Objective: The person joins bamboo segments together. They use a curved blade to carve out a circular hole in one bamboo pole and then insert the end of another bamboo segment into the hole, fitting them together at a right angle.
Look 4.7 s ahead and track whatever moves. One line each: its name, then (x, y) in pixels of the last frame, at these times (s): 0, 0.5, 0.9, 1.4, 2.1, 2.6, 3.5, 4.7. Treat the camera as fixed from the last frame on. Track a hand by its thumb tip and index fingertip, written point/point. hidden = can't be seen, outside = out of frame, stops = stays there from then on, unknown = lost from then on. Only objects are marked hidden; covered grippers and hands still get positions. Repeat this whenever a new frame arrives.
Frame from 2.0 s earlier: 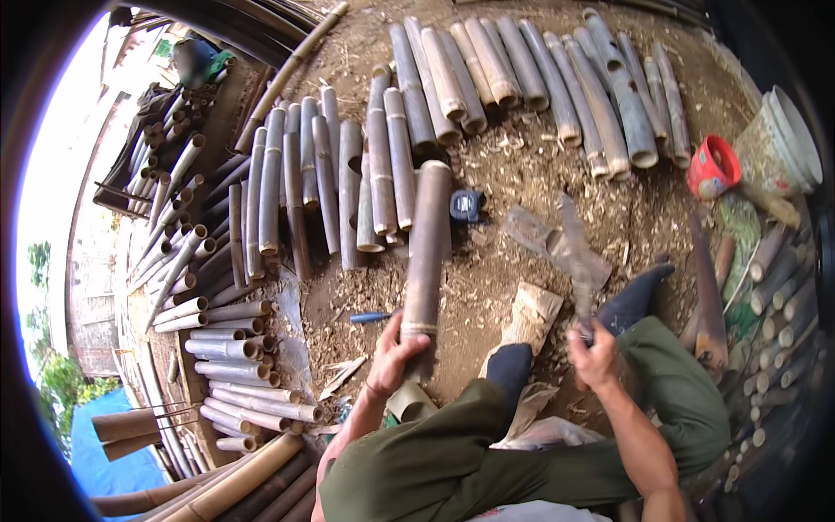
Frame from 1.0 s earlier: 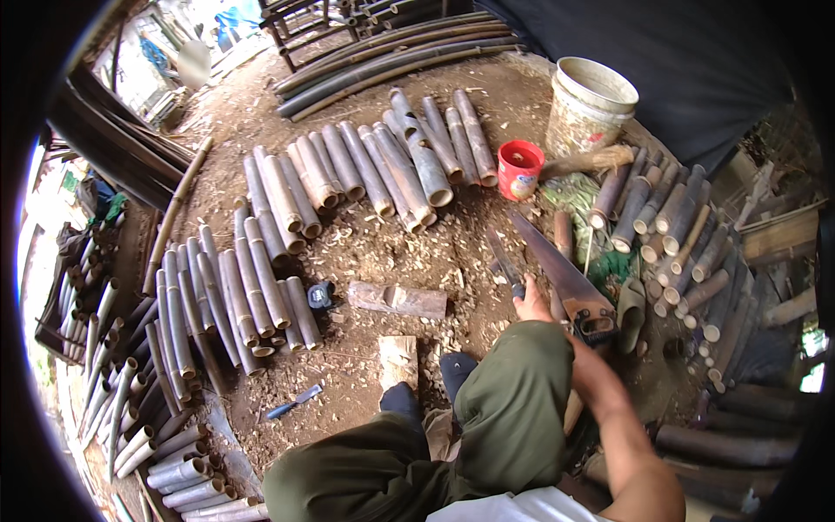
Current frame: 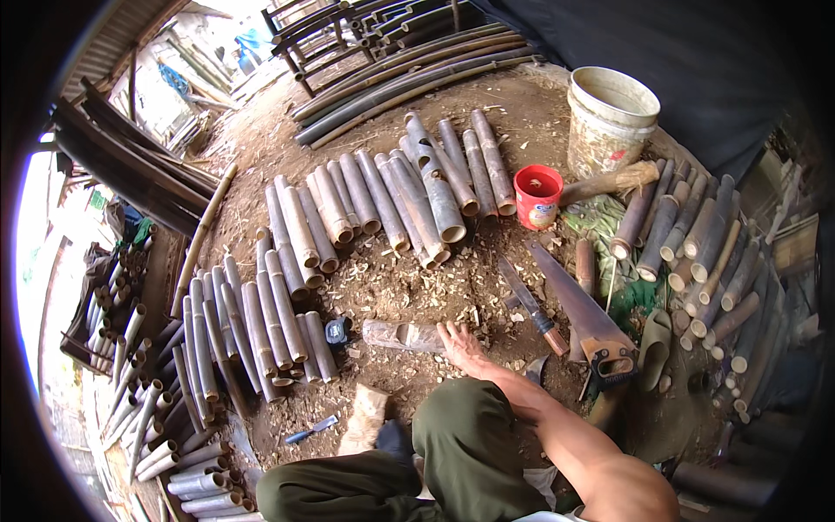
short notched brown log: (407, 337) (412, 329) (415, 335) (421, 331) (414, 326) stops
thick brown bamboo pole with a node: (479, 172) (479, 172) (477, 170) (490, 207) (408, 357) (439, 371) (433, 366) (435, 373)
dark curved carving knife: (536, 372) (536, 372) (536, 372) (536, 372) (536, 372) (536, 372) (518, 368) (438, 323)
pale wooden block: (367, 413) (324, 423) stops
right hand: (453, 345)/(438, 323) (460, 330)/(459, 296) (494, 225)/(498, 195) (529, 233)/(507, 242) (461, 341)/(452, 301) (460, 329)/(448, 293) (556, 395)/(565, 372) (508, 344)/(503, 332)

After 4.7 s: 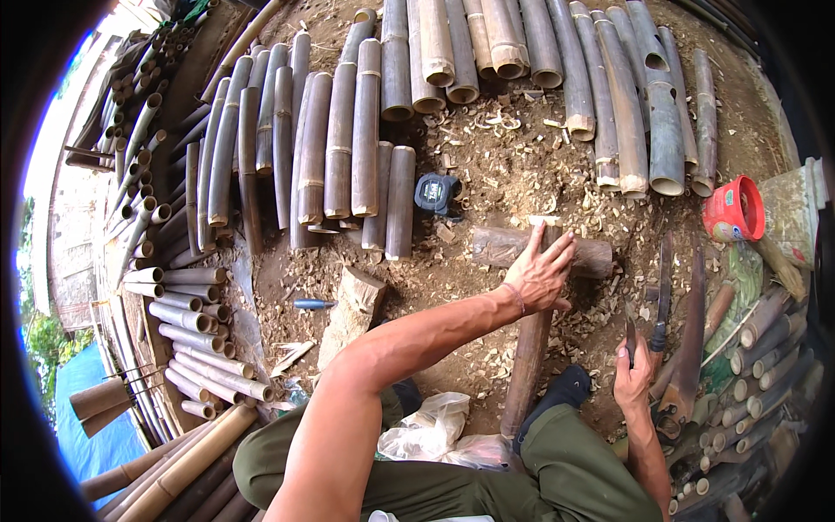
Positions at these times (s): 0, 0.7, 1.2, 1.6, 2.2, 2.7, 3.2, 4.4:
long machete with a wooden handle: (663, 300) (663, 300) (663, 300) (663, 300) (752, 305) (752, 253) (633, 318) (582, 312)
thick brown bamboo pole with a node: (532, 329) (533, 324) (534, 327) (541, 328) (533, 292) (530, 288) (544, 269) (540, 284)
dark curved carving knife: (631, 350) (570, 365) (572, 359) (620, 329) (613, 344) stops
short gray-brown bamboo tube: (401, 202) (401, 202) (401, 202) (401, 202) (401, 202) (401, 202) (401, 202) (423, 230)
left hand: (568, 311)/(570, 253) (522, 338)/(577, 273) (525, 335)/(571, 273) (548, 332)/(547, 264) (548, 311)/(518, 296) (549, 308)/(519, 291) (564, 310)/(537, 308) (413, 262)/(441, 265)
right hand: (624, 350)/(627, 329) (568, 372)/(563, 355) (582, 361)/(579, 345) (608, 349)/(626, 319) (736, 348)/(756, 328) (754, 277)/(764, 272) (609, 368)/(632, 352) (620, 346)/(612, 360)

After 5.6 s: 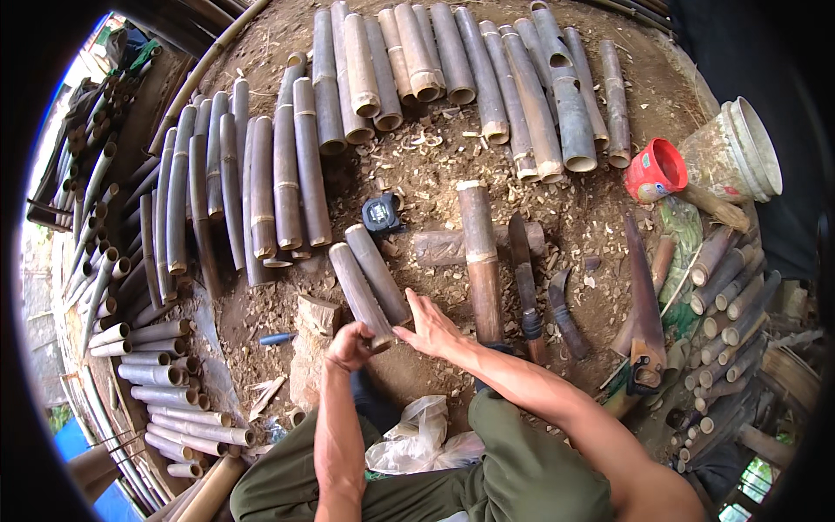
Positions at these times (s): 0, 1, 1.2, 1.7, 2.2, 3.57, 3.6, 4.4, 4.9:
long machete with a wooden handle: (526, 287) (526, 287) (526, 287) (526, 277) (589, 277) (424, 262) (414, 258) (360, 272) (391, 240)
short gray-brown bamboo tube: (378, 274) (348, 226) stops
short gray-brown bamboo tube: (360, 294) (377, 274) (419, 320) (447, 335) (473, 334) (440, 345) stops
green bamboo mallet: (643, 412) (643, 412) (643, 412) (643, 412) (643, 412) (643, 412) (643, 412) (626, 408) (647, 395)
hand saw with a wooden handle: (645, 307) (645, 307) (645, 307) (645, 307) (645, 307) (644, 312) (643, 312) (609, 294) (609, 294)
left hand: (368, 331)/(381, 323) (406, 311)/(396, 278) (424, 279)/(405, 257) (459, 339)/(424, 316) (489, 356)/(450, 333) (437, 299)/(431, 305) (424, 296)/(420, 304) (371, 292)/(371, 297) (385, 288)/(369, 284)
right hand: (397, 328)/(412, 290) (414, 347)/(403, 301) (436, 375)/(439, 333) (525, 325)/(546, 300) (584, 323)/(580, 303) (622, 381)/(641, 371) (622, 390)/(640, 380) (600, 400)/(630, 402) (633, 409)/(640, 397)

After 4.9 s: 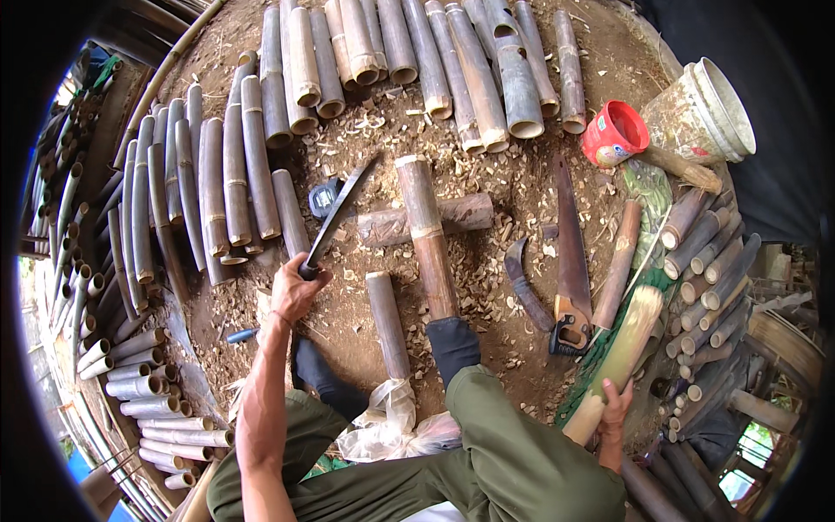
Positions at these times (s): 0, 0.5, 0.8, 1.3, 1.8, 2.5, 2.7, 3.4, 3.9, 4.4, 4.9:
long machete with a wooden handle: (331, 224) (370, 267) (372, 268) (370, 272) (366, 273) (371, 273) (367, 273) (386, 319) (385, 320) (379, 311) (384, 307)
green bamboo mallet: (616, 365) (599, 263) (560, 224) (469, 228) (457, 263) (602, 194) (463, 269) (543, 234) (523, 244) (495, 299) (458, 395)
left hand: (331, 273)/(317, 271) (362, 278)/(333, 277) (364, 281)/(335, 280) (362, 284)/(337, 285) (362, 285)/(341, 283) (361, 284)/(338, 284) (358, 272)/(335, 271) (357, 336)/(348, 329) (355, 337)/(348, 330) (350, 324)/(342, 320) (350, 318)/(344, 313)
right hand: (607, 381)/(615, 367) (615, 330)/(607, 287) (590, 318)/(579, 265) (500, 313)/(530, 228) (506, 316)/(503, 251) (590, 208)/(627, 169) (506, 318)/(512, 251) (552, 304)/(573, 231) (538, 311)/(559, 234) (524, 303)/(493, 278) (503, 372)/(473, 362)

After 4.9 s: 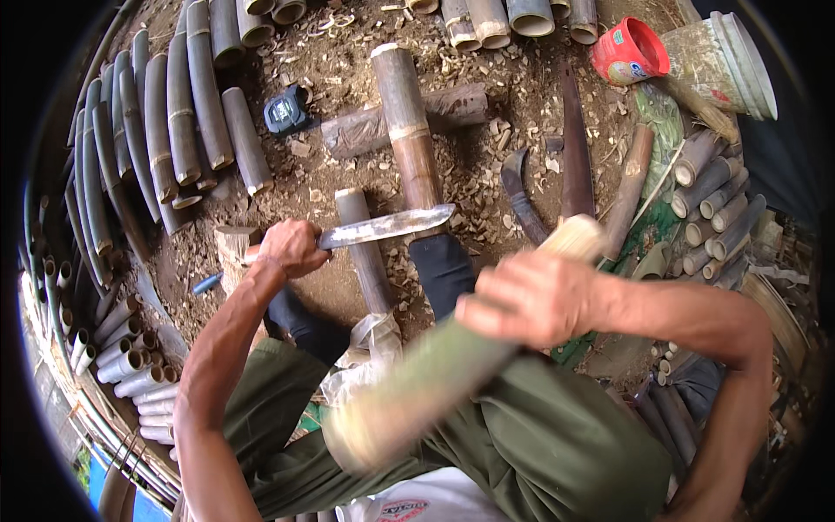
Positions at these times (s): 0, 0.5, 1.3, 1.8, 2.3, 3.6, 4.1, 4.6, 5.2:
long machete with a wooden handle: (356, 234) (357, 225) (356, 215) (352, 210) (349, 201) (335, 161) (340, 165) (344, 217) (347, 204)
green bamboo mallet: (457, 352) (510, 206) (504, 221) (452, 347) (501, 175) (444, 116) (455, 60) (533, 69) (450, 258)
left hand: (320, 248)/(314, 243) (321, 243)/(313, 243) (319, 230)/(308, 230) (313, 225)/(310, 218) (314, 223)/(304, 220) (318, 173)/(293, 174) (321, 180)/(292, 187) (316, 214)/(303, 209) (317, 214)/(307, 208)
right hand: (506, 312)/(472, 303) (529, 223)/(500, 205) (543, 236)/(507, 189) (504, 265)/(464, 254) (541, 188)/(515, 153) (501, 193)/(506, 113) (491, 143)/(519, 54) (519, 163)/(545, 89) (504, 252)/(480, 205)

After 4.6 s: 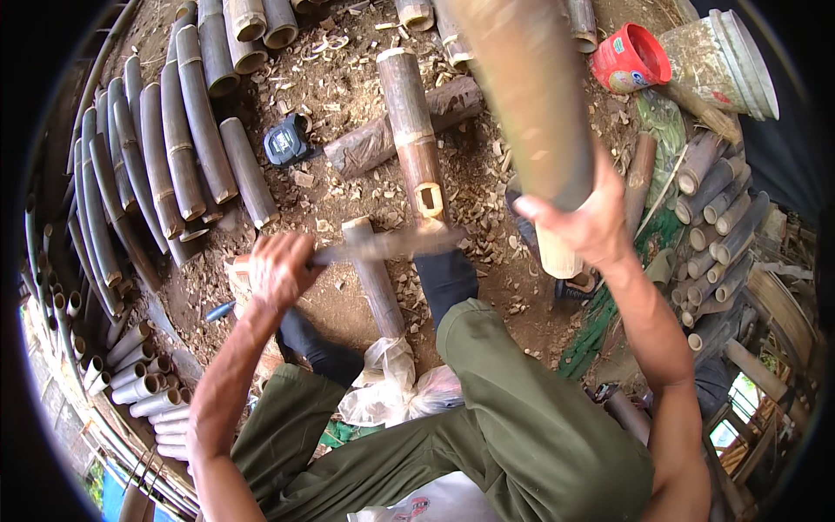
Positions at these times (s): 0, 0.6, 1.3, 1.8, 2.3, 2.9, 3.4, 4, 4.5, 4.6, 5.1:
long machete with a wooden handle: (352, 251) (354, 233) (317, 154) (342, 193) (343, 241) (256, 159) (274, 144) stops
dark curved carving knife: (521, 215) (521, 215) (521, 215) (521, 215) (521, 215) (521, 215) (521, 215) (593, 228) (453, 184) (453, 171) (434, 230)
green bamboo mallet: (538, 117) (458, 309) (469, 301) (461, 181) (494, 177) (450, 339) stops
left hand: (324, 247)/(311, 243) (324, 244)/(315, 238) (305, 176)/(304, 212) (335, 204)/(313, 204) (330, 243)/(306, 233) (300, 195)/(276, 176) (418, 350)/(403, 318) (429, 325)/(414, 304) (459, 229)/(512, 230) (462, 218)/(502, 213) (442, 270)/(439, 272)
right hand: (523, 206)/(549, 124) (510, 284)/(485, 245) (531, 321)/(507, 259) (526, 243)/(522, 164) (543, 254)/(559, 175) (542, 350)/(527, 324) (501, 277)/(512, 241) (573, 254)/(573, 223) (504, 244)/(487, 217) (502, 228)/(497, 208) (434, 283)/(440, 251)

